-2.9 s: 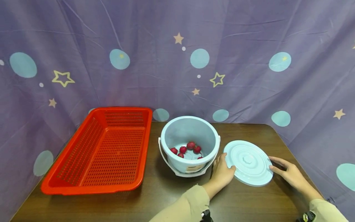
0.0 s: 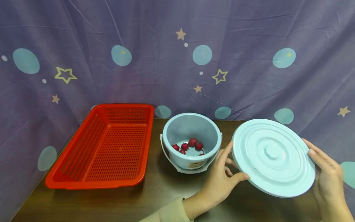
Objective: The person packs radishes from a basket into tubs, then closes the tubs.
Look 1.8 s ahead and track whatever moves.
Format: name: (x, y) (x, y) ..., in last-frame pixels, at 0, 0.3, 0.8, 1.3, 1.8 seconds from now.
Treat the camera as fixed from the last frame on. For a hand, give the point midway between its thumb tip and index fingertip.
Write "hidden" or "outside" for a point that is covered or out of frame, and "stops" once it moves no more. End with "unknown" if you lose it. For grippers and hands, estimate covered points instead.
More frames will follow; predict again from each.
light blue round lid: (273, 157) (267, 153) (238, 144) (207, 133) (193, 129)
left hand: (237, 157) (229, 153) (202, 141) (173, 134) (161, 133)
right hand: (302, 145) (296, 141) (268, 134) (235, 125) (218, 124)

